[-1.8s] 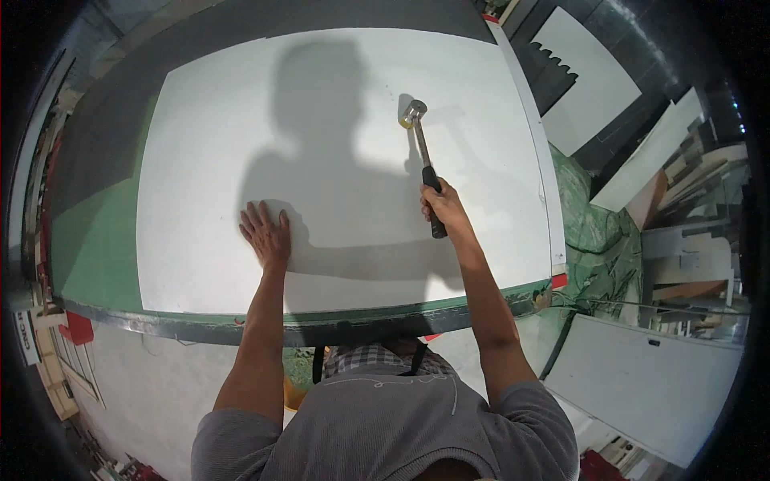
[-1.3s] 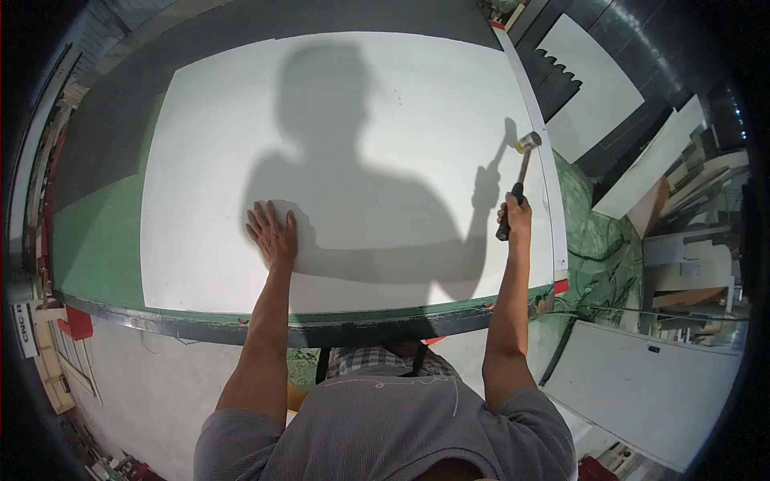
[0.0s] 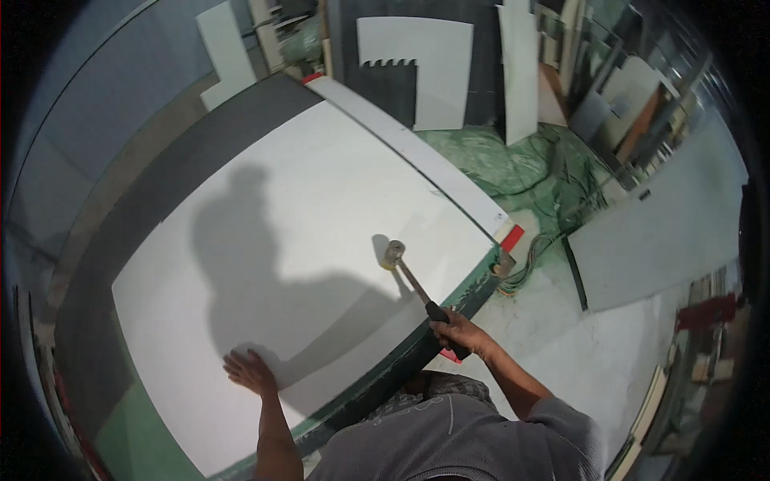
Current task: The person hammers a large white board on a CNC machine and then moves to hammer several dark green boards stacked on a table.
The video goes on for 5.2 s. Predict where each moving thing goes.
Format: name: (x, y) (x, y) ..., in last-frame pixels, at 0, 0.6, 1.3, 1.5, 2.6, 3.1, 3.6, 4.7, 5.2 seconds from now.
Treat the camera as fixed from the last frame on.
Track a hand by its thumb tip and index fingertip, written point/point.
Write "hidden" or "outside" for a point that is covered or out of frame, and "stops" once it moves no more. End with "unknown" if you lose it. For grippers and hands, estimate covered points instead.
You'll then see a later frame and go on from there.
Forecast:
metal mallet with black grip: (425, 298) (448, 287) (427, 307) (430, 329) (573, 456) outside outside outside outside
left hand: (251, 351)/(233, 352) (247, 350)/(230, 351) (247, 342)/(235, 336) (253, 333)/(241, 328) (568, 429)/(572, 449) (580, 449)/(574, 464) outside outside outside
right hand: (436, 327)/(436, 320) (471, 330)/(477, 306) (417, 332)/(421, 339) (422, 355)/(425, 365) (550, 477)/(548, 477) outside outside outside outside

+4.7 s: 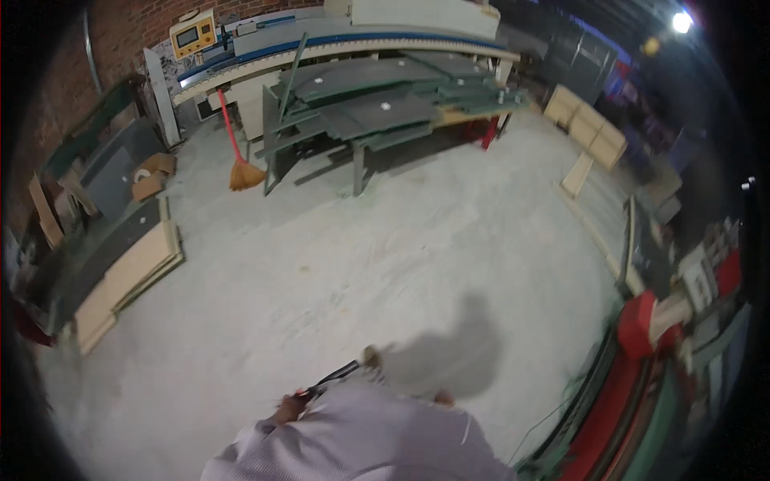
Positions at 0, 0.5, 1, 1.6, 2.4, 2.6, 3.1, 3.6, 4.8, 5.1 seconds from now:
metal mallet with black grip: (318, 387) (345, 307) (368, 230) (402, 135) (384, 122) (370, 110) (381, 110) (412, 104) (421, 129) (415, 125)
left hand: (295, 382)/(299, 385) (330, 292)/(332, 295) (347, 238)/(350, 237) (389, 128)/(392, 132) (367, 114)/(371, 116) (356, 103)/(358, 106) (372, 104)/(372, 106) (411, 99)/(410, 102) (416, 129)/(419, 129) (410, 127)/(414, 129)
right hand: (429, 384)/(430, 383) (462, 328)/(460, 332) (459, 200)/(459, 199) (430, 151)/(427, 143) (404, 126)/(404, 127) (385, 114)/(386, 118) (393, 116)/(395, 118) (416, 113)/(419, 115) (440, 127)/(439, 126) (436, 121)/(435, 120)

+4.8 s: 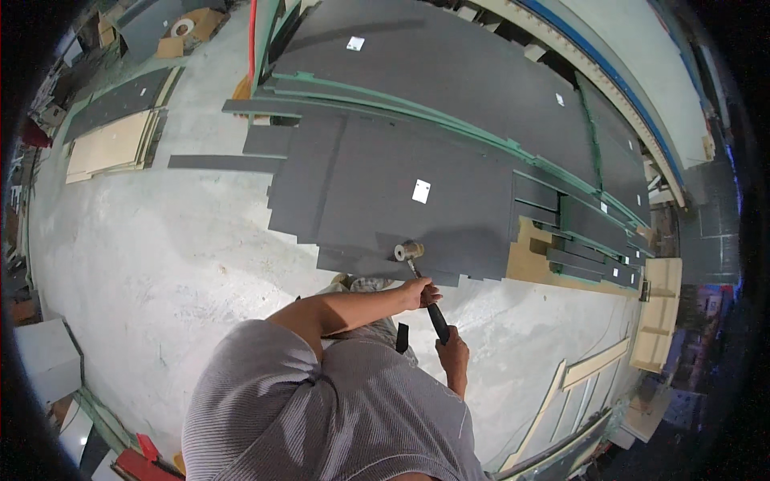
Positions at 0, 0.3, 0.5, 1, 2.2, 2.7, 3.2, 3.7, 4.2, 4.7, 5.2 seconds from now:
metal mallet with black grip: (427, 296) (422, 287) (422, 289) (431, 314) (571, 285) (576, 250) (609, 247) (615, 261) (628, 269) (624, 251) (606, 243)
left hand: (431, 278)/(433, 285) (424, 270)/(424, 278) (423, 270)/(423, 276) (411, 275)/(422, 283) (566, 251)/(567, 258) (575, 236)/(571, 239) (611, 238)/(608, 240) (617, 254)/(614, 256) (631, 266)/(628, 268) (626, 247)/(621, 247) (607, 235)/(602, 236)
right hand: (440, 339)/(448, 330) (444, 331)/(448, 324) (444, 332)/(447, 324) (458, 359)/(461, 348) (575, 317)/(574, 317) (579, 277)/(576, 280) (610, 273)/(608, 272) (620, 283)/(618, 283) (627, 287)/(626, 292) (623, 271)/(622, 274) (611, 266)/(609, 268)

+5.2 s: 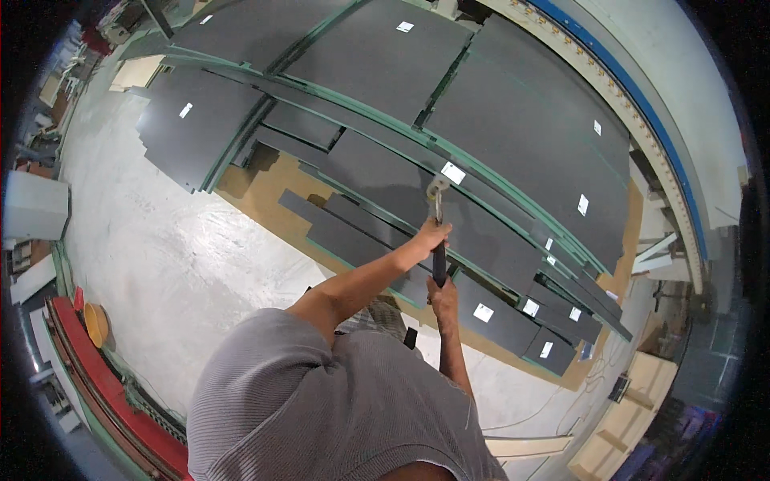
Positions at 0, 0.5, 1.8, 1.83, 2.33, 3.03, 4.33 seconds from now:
metal mallet with black grip: (439, 234) (362, 184) (475, 328) (481, 333) (518, 364) (525, 384) (531, 400)
left hand: (450, 224)/(444, 225) (368, 169)/(366, 176) (480, 312)/(477, 314) (485, 317)/(483, 320) (523, 352)/(518, 355) (530, 376)/(528, 379) (536, 397)/(534, 397)
right hand: (430, 278)/(434, 283) (367, 223)/(380, 227) (469, 371)/(475, 365) (473, 374)/(480, 369) (509, 399)/(515, 395) (520, 416)/(525, 410) (515, 424)/(516, 423)

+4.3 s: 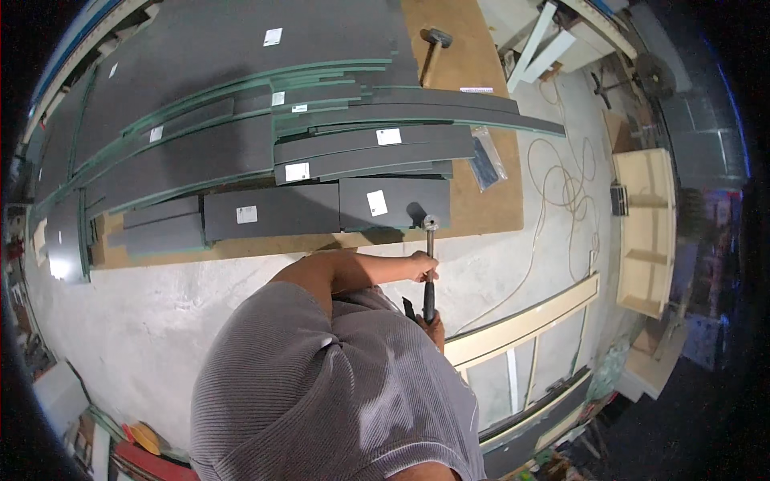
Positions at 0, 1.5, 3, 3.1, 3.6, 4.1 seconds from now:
metal mallet with black grip: (430, 272) (388, 38) (153, 62) (146, 76) (156, 115) (258, 106)
left hand: (438, 264)/(437, 266) (407, 55)/(403, 62) (162, 65)/(164, 70) (157, 79)/(159, 84) (162, 124)/(166, 126) (260, 133)/(259, 130)
right hand: (419, 314)/(426, 312) (389, 64)/(391, 69) (156, 79)/(161, 80) (151, 94)/(157, 95) (169, 140)/(181, 137) (253, 151)/(262, 143)

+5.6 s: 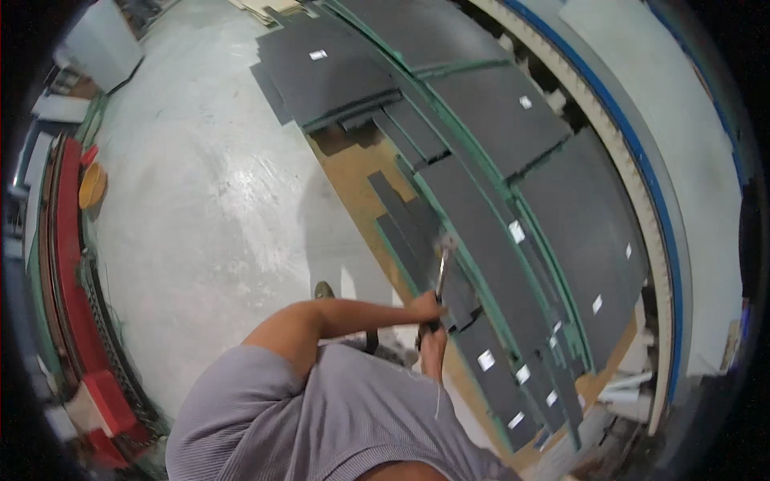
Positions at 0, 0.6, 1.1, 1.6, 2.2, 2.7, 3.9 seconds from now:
metal mallet with black grip: (439, 290) (466, 220) (485, 177) (441, 112) (476, 80) (509, 69) (522, 150)
left hand: (447, 315)/(435, 306) (460, 247)/(453, 237) (478, 199)/(473, 196) (444, 127)/(437, 130) (475, 92)/(468, 97) (512, 76)/(506, 82) (509, 162)/(508, 159)
right hand: (427, 324)/(425, 325) (436, 239)/(435, 243) (461, 185)/(461, 188) (424, 131)/(437, 133) (461, 90)/(468, 94) (498, 74)/(496, 81) (497, 154)/(497, 160)

